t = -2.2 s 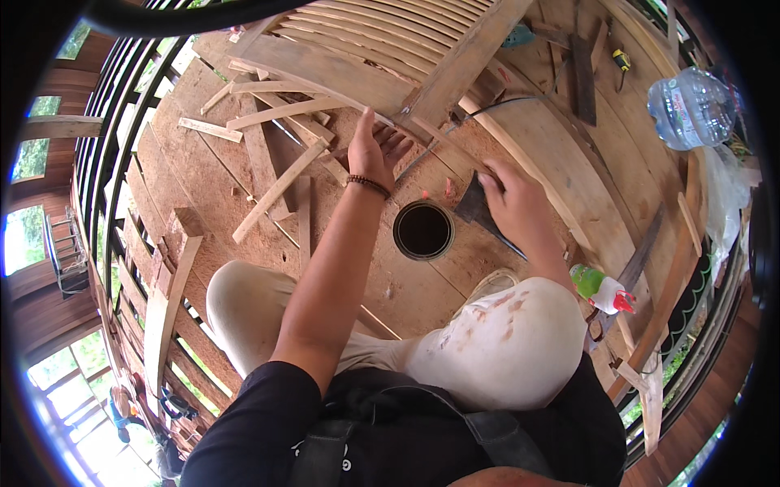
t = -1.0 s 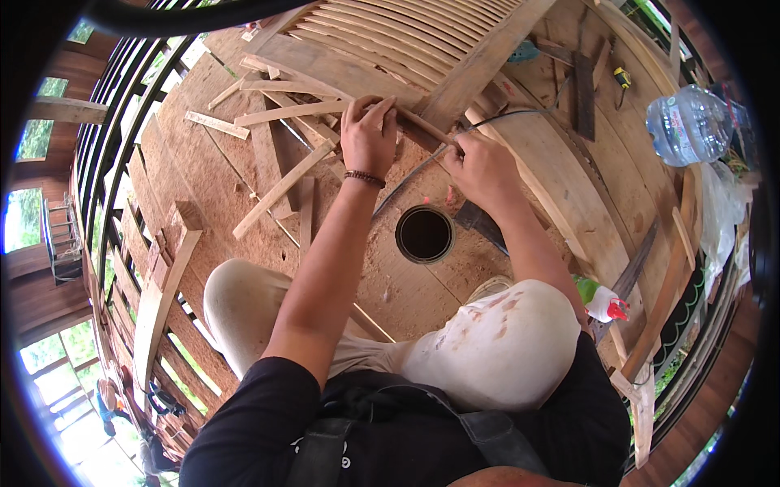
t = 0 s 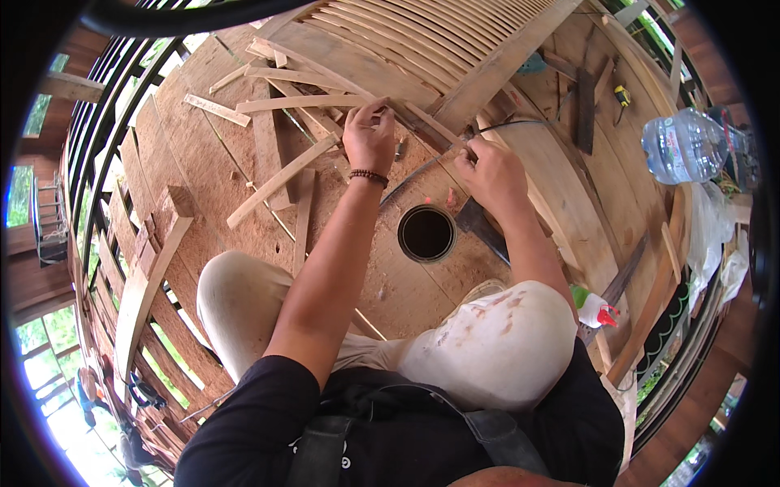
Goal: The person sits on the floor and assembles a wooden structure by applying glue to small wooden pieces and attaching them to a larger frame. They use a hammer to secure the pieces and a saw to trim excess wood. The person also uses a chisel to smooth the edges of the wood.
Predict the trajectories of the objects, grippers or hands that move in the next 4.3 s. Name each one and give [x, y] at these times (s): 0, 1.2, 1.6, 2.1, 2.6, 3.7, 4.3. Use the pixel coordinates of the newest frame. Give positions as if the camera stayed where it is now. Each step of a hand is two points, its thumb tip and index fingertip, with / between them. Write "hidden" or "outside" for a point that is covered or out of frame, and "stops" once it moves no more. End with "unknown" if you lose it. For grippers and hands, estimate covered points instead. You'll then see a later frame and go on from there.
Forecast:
long thin wooden stick: [439, 128] [549, 158] [499, 85] [529, 104] [564, 137] [515, 148] [518, 148]
teal electric drill: [531, 63] [531, 63] [527, 59] [542, 68] [551, 74] stops
left hand: [388, 111]/[385, 101] [498, 142]/[493, 144] [476, 165]/[474, 167] [455, 176]/[456, 181] [531, 105]/[524, 103] [532, 108]/[528, 110] [530, 105]/[527, 113]
right hand: [466, 156]/[474, 157] [561, 137]/[552, 141] [510, 62]/[506, 64] [528, 77]/[523, 80] [575, 120]/[564, 118] [529, 126]/[517, 126] [534, 122]/[520, 125]

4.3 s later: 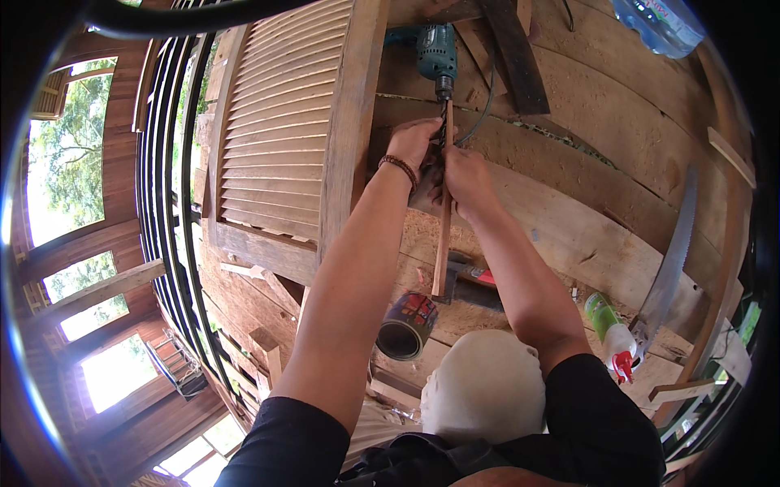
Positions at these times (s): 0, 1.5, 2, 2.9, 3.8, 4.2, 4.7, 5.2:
long thin wooden stick: [446, 197] [521, 341] [576, 187] [587, 176] [588, 188] [592, 184] [595, 186] [516, 227]
hand saw with dark wooden handle: [668, 274] [668, 274] [659, 272] [600, 256] [564, 256] [567, 245] [580, 228] [628, 193]
left hand: [436, 120]/[446, 125] [468, 307]/[465, 294] [530, 196]/[519, 187] [545, 182]/[540, 176] [546, 187]/[542, 184] [547, 184]/[544, 179] [545, 188]/[543, 181] [478, 209]/[500, 205]
right hand: [447, 146]/[434, 165] [580, 384]/[589, 367] [594, 344]/[613, 336] [581, 374]/[587, 373] [550, 351]/[558, 349] [556, 343]/[561, 341] [562, 331]/[570, 330] [565, 313]/[589, 309]

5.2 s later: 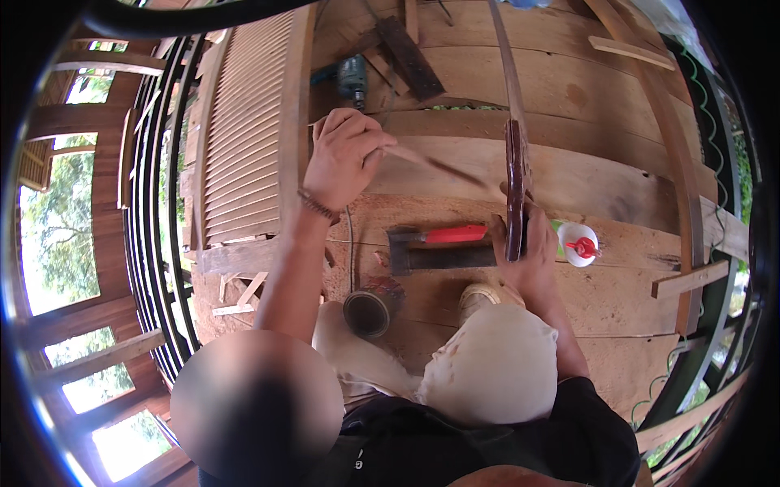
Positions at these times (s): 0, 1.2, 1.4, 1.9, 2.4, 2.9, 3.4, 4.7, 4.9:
long thin wooden stick: [414, 157] [439, 151] [440, 153] [442, 150] [438, 150] [438, 149] [439, 148] [441, 146] [446, 149]
hand saw with dark wooden handle: [514, 110] [492, 167] [496, 174] [502, 187] [495, 175] [496, 175] [513, 203] [490, 175] [493, 178]
left hand: [381, 154]/[393, 142] [450, 147]/[436, 159] [451, 149]/[436, 159] [450, 148]/[436, 156] [449, 148]/[434, 157] [449, 149]/[435, 155] [445, 150]/[433, 154] [451, 139]/[443, 131] [450, 137]/[445, 139]
right hand: [496, 221]/[514, 205] [516, 264]/[524, 266] [520, 267]/[527, 271] [523, 275]/[532, 280] [520, 265]/[526, 268] [525, 268]/[529, 272] [533, 290]/[537, 293] [514, 266]/[522, 276] [515, 271]/[526, 283]

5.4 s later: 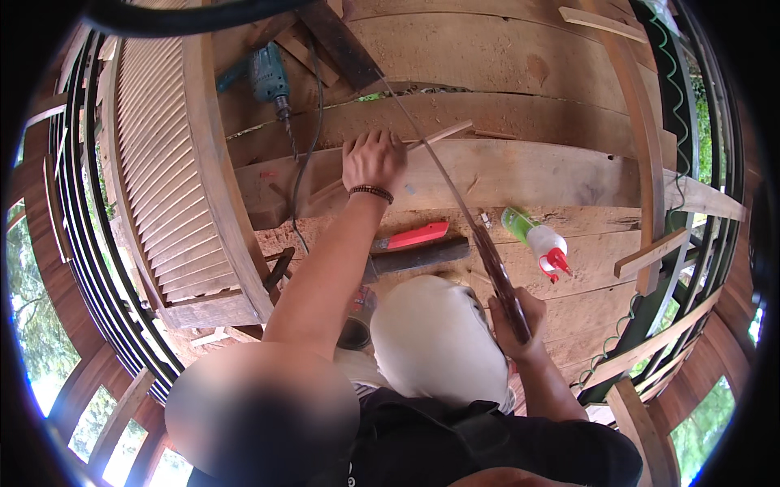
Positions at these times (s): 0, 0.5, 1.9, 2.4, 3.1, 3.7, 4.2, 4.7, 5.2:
hand saw with dark wooden handle: [459, 202] [446, 198] [437, 191] [434, 191] [454, 228] [476, 238] [468, 225] [481, 254] [486, 242]
right hand: [490, 299]/[498, 302] [481, 298]/[489, 297] [477, 290]/[489, 292] [471, 294]/[484, 293] [484, 324]/[490, 320] [510, 337]/[520, 335] [507, 335]/[515, 332] [519, 346]/[521, 342] [534, 354]/[539, 350]

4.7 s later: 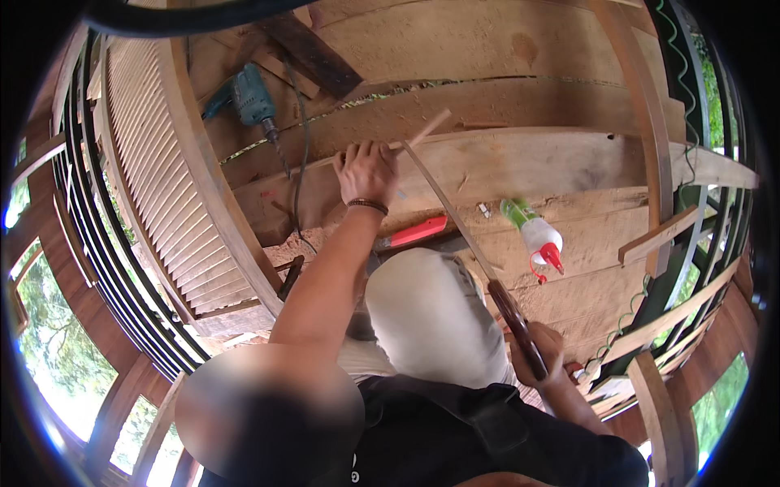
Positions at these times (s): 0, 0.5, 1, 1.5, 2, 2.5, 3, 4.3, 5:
long thin wooden stick: [383, 163] [376, 162] [382, 164] [384, 168] [382, 162] [377, 158] [384, 165] [358, 179] [376, 180]
hand saw with dark wooden handle: [475, 250] [478, 242] [456, 217] [446, 207] [442, 195] [467, 229] [437, 192] [573, 199] [478, 27]
left hand: [382, 145]/[379, 150] [377, 145]/[376, 152] [382, 146]/[381, 154] [383, 148]/[383, 155] [381, 144]/[379, 155] [378, 142]/[378, 152] [382, 148]/[380, 156] [380, 141]/[375, 147] [408, 152]/[391, 152]
right hand: [515, 338]/[516, 335] [527, 349]/[530, 346] [506, 318]/[511, 315] [495, 314]/[507, 321] [496, 309]/[502, 307] [506, 325]/[511, 317] [483, 298]/[491, 297] [574, 284]/[582, 282] [448, 100]/[433, 90]

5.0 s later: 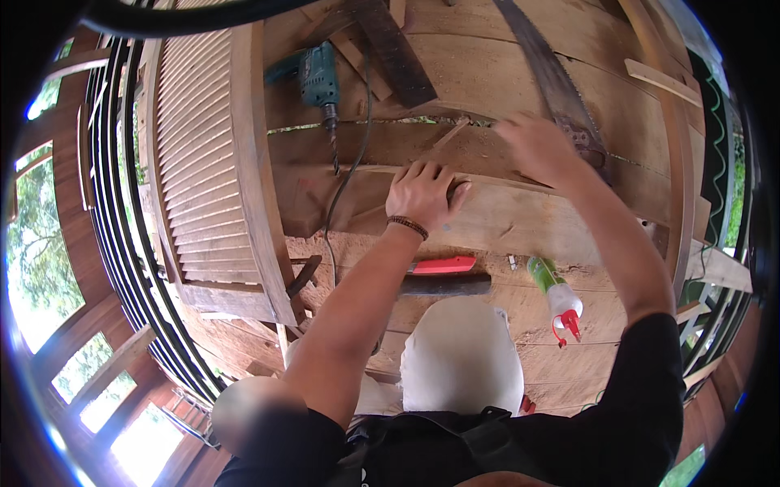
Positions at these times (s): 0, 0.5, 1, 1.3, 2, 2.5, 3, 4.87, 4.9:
long thin wooden stick: [414, 202] [421, 178] [401, 271] [404, 260] [409, 239] stops
short wooden peg: [451, 134] [449, 108] [375, 342] [374, 376] [336, 311] [310, 297] [310, 300] [414, 304] [414, 302]
left hand: [464, 185]/[446, 179] [467, 196]/[466, 184] [336, 342]/[343, 315] [351, 357]/[357, 346] [320, 322]/[333, 330] [249, 278]/[247, 272] [253, 276]/[250, 270] [402, 299]/[411, 284] [407, 300]/[416, 286]
right hand: [514, 148]/[503, 133] [487, 131]/[478, 122] [412, 317]/[412, 316] [407, 353]/[403, 350] [346, 322]/[352, 313] [315, 302]/[323, 295] [315, 305]/[323, 296] [433, 314]/[423, 311] [432, 312]/[423, 309]

